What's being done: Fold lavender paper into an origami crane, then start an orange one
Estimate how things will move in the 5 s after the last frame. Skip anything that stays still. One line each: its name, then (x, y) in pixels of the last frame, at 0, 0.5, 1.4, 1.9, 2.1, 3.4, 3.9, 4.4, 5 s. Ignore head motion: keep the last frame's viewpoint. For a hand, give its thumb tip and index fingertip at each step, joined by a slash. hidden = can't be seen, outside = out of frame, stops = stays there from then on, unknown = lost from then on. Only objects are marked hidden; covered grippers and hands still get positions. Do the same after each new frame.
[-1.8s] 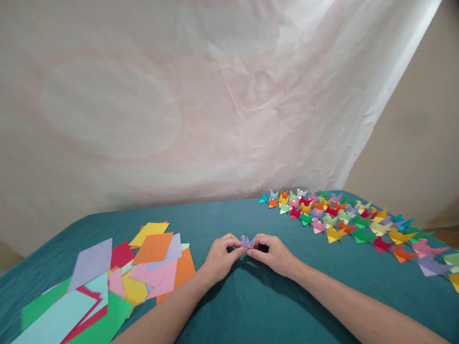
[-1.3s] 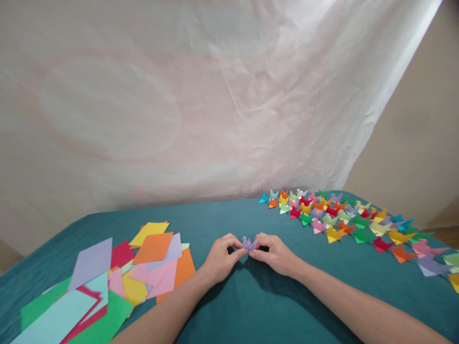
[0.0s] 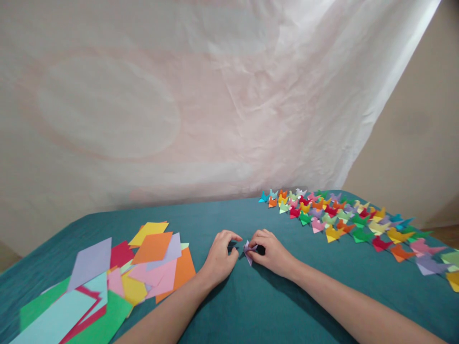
left hand: (232, 251)/(242, 243) (233, 251)/(243, 245) (242, 253)/(246, 251) (244, 253)/(246, 253) (244, 253)/(246, 253) (245, 254)/(249, 248) (237, 255)/(246, 244) (233, 252)/(244, 244) (246, 256)/(249, 256)
right hand: (249, 253)/(248, 252) (248, 263)/(244, 245) (253, 257)/(247, 239) (250, 259)/(248, 246) (249, 257)/(246, 249) (251, 253)/(248, 248) (258, 250)/(248, 245) (253, 252)/(250, 250) (249, 252)/(250, 255)

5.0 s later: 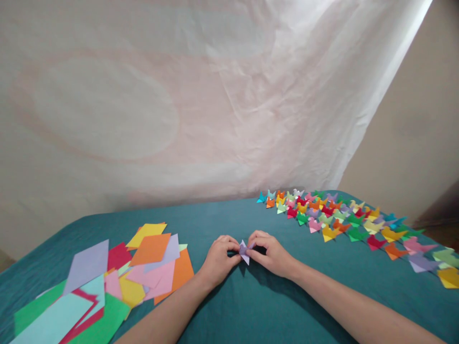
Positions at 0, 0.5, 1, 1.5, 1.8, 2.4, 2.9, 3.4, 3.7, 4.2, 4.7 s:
lavender origami crane: (244, 251) (244, 251) (244, 248) (246, 250) (247, 250) (245, 249) (329, 245) (341, 238) stops
left hand: (244, 256)/(247, 257) (243, 255)/(246, 257) (239, 252)/(244, 246) (234, 251)/(243, 250) (232, 248)/(241, 245) (226, 249)/(238, 240) (230, 246)/(239, 238) (232, 245)/(240, 238) stops
right hand: (247, 252)/(248, 255) (247, 253)/(247, 255) (249, 250)/(248, 251) (251, 252)/(245, 249) (246, 261)/(243, 243) (251, 249)/(250, 251) (336, 245)/(333, 247) (350, 239)/(347, 242) stops

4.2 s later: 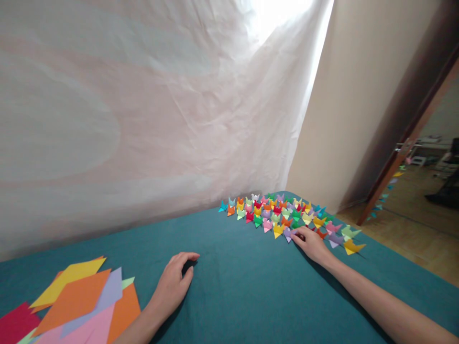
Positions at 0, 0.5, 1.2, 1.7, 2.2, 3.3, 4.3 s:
orange paper sheet: (75, 300) (75, 300) (75, 300) (75, 300) (75, 300) (76, 307) (116, 281)
left hand: (192, 268)/(200, 260) (191, 268)/(198, 260) (191, 269)/(199, 260) (192, 270)/(200, 266) (181, 314)/(191, 291) (84, 322)/(77, 309) (99, 301)/(109, 284)
right hand: (293, 235)/(291, 236) (291, 236)/(292, 237) (221, 284)/(220, 291) (195, 303)/(192, 307) (197, 307)/(192, 312) (200, 311)/(189, 319) (201, 303)/(190, 302)

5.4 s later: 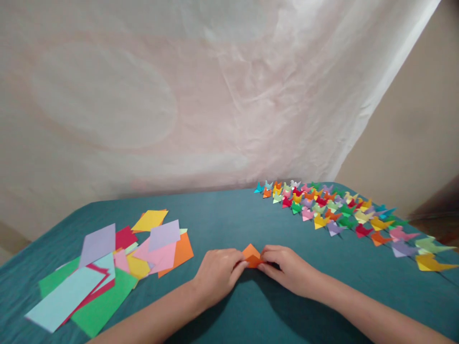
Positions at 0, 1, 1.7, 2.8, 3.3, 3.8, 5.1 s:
left hand: (246, 264)/(244, 269) (257, 287)/(259, 256) (257, 293)/(256, 257) (254, 292)/(257, 255) (253, 293)/(256, 256) (253, 292)/(257, 256) (251, 281)/(253, 256)
right hand: (261, 265)/(265, 273) (260, 254)/(265, 259) (260, 254)/(265, 257) (260, 263)/(250, 257) (259, 263)/(251, 258) (259, 264)/(250, 258) (256, 273)/(248, 262)

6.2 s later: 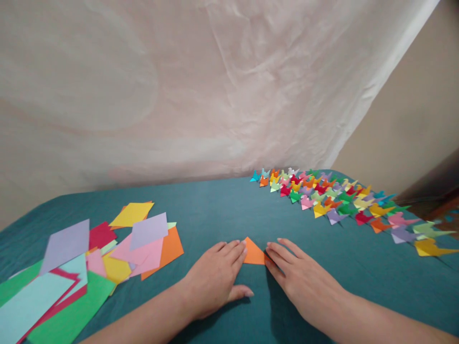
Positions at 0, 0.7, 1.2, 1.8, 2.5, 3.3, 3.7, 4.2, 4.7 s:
orange paper sheet: (251, 252) (251, 252) (247, 246) (235, 228) (233, 228) (232, 229) stops
left hand: (255, 296)/(251, 254) (255, 291)/(250, 253) (245, 270)/(246, 245) (241, 258)/(243, 238) (242, 260)/(243, 240) (242, 259)/(238, 238) (237, 265)/(230, 242) (226, 266)/(220, 244) (221, 266)/(218, 247)
right hand: (277, 279)/(263, 262) (263, 249)/(256, 238) (255, 239)/(249, 232) (244, 224)/(237, 222) (247, 235)/(239, 240) (244, 242)/(239, 242) (247, 241)/(240, 243) (250, 240)/(241, 243) (261, 241)/(258, 246)

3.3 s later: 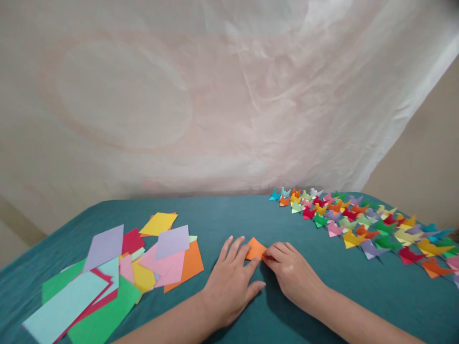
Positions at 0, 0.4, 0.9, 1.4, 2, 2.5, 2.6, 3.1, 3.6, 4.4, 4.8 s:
left hand: (266, 285)/(262, 261) (261, 291)/(252, 264) (250, 290)/(242, 265) (243, 289)/(239, 267) (239, 260)/(238, 266) (245, 260)/(250, 251) (245, 261)/(251, 249) (243, 261)/(253, 245) (246, 258)/(252, 253) (248, 255)/(252, 254) (246, 250)/(250, 243)
right hand: (267, 266)/(261, 265) (270, 265)/(262, 266) (273, 264)/(263, 266) (285, 267)/(281, 272) (283, 259)/(279, 264) (274, 261)/(268, 250) (273, 261)/(267, 252) (273, 263)/(266, 247) (273, 259)/(264, 258) (273, 260)/(264, 258) (276, 256)/(272, 246)

